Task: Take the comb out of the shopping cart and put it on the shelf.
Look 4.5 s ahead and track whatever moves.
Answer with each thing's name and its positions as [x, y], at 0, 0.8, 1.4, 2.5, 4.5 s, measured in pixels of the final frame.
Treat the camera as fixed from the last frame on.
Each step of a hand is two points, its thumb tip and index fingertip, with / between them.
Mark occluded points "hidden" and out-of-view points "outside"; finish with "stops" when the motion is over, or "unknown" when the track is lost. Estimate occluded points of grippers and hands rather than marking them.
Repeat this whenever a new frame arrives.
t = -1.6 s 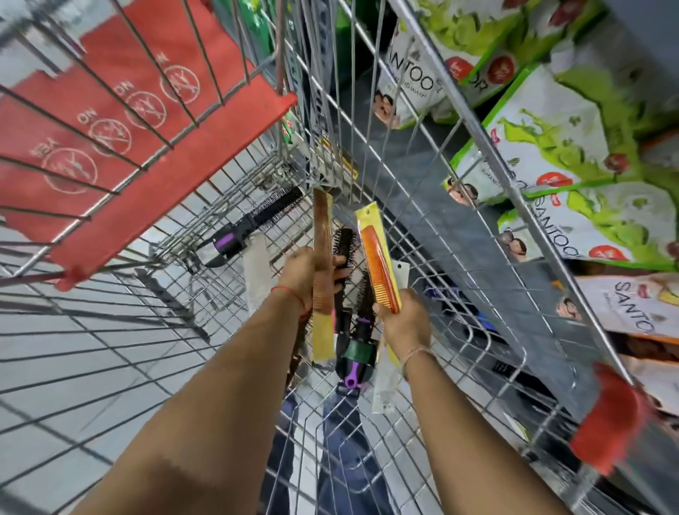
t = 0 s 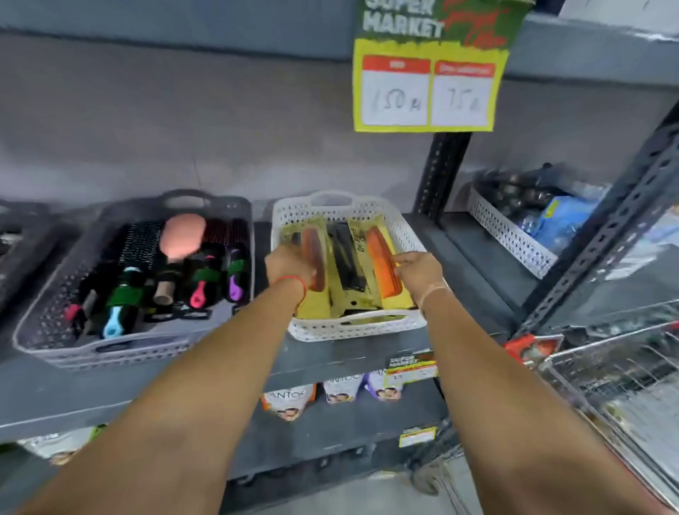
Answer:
brown comb on yellow card: [313, 263] [273, 282] hidden hidden hidden
orange comb on yellow card: [384, 263] [345, 284] hidden hidden hidden
brown comb on yellow card: hidden hidden outside outside [317, 264]
orange comb on yellow card: hidden hidden outside outside [371, 257]
left hand: [306, 258]/[301, 255] [58, 354]/[74, 350] outside outside [310, 266]/[300, 267]
right hand: [403, 270]/[389, 258] [183, 300]/[200, 269] outside outside [393, 275]/[386, 259]

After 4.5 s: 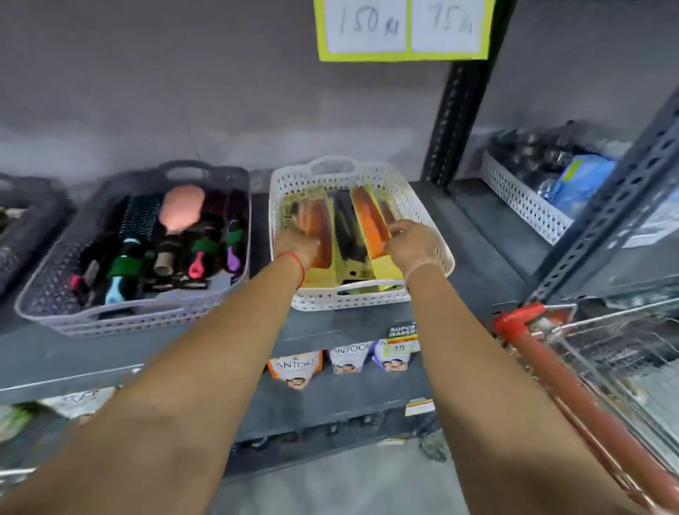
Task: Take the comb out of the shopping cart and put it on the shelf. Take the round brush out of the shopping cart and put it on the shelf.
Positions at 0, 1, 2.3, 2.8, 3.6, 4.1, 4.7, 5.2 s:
orange comb on yellow card: [372, 226] hidden hidden hidden hidden [352, 231] stops
black round brush with pink trim: outside outside outside outside outside outside [112, 250] [12, 284]
black round brush with purple trim: outside outside outside outside outside outside [184, 238] [56, 278]
left hand: [308, 235]/[300, 237] outside outside outside outside outside [140, 273]/[117, 272] outside
right hand: [393, 243]/[387, 227] outside outside outside outside [11, 255]/[63, 230] [210, 265]/[223, 262] outside

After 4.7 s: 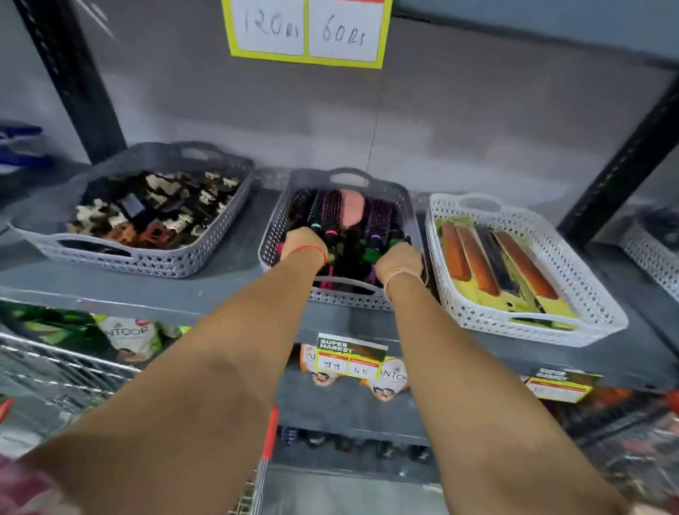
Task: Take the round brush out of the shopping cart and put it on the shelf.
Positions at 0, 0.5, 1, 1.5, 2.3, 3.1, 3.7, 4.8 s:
black round brush with purple trim: outside outside outside outside outside [63, 502] [272, 198] [318, 224]
black round brush with purple trim: outside outside outside outside [92, 481] [87, 476] [265, 193] [359, 224]
left hand: [329, 255]/[305, 249] [124, 257]/[133, 272] outside outside outside outside/[76, 495] [243, 263]/[242, 238] [319, 233]/[301, 248]
right hand: [386, 264]/[392, 264] [131, 251]/[151, 232] [122, 493]/[133, 493] [60, 467]/[59, 459] [161, 468]/[147, 471] outside/[158, 492] [298, 226]/[320, 219] [361, 238]/[363, 249]

